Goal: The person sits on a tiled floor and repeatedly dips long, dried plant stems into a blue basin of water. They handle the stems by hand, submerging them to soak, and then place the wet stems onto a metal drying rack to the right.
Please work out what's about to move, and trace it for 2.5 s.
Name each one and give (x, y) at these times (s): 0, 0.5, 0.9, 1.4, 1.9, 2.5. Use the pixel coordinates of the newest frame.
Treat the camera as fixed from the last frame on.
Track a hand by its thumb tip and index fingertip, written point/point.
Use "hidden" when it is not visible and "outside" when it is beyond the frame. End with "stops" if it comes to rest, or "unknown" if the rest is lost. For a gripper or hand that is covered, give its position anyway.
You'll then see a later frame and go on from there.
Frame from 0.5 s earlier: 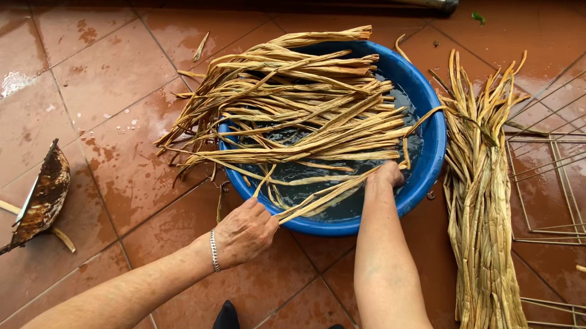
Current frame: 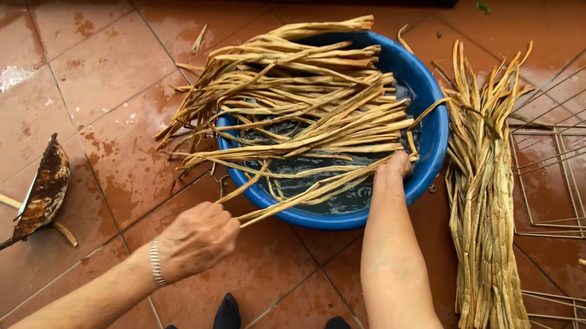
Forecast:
small bunch of dried plant stems: (316, 192) (316, 181) (322, 189) (321, 196) (332, 199) (333, 201)
left hand: (229, 240)/(221, 239) (144, 190)/(149, 186) (257, 167)/(271, 160) (264, 174)/(264, 164) (340, 154)/(339, 162) (346, 163)/(344, 173)
right hand: (399, 154)/(396, 153) (396, 163)/(392, 158) (376, 144)/(378, 152) (359, 155)/(363, 153) (346, 144)/(343, 146) (345, 153)/(347, 157)

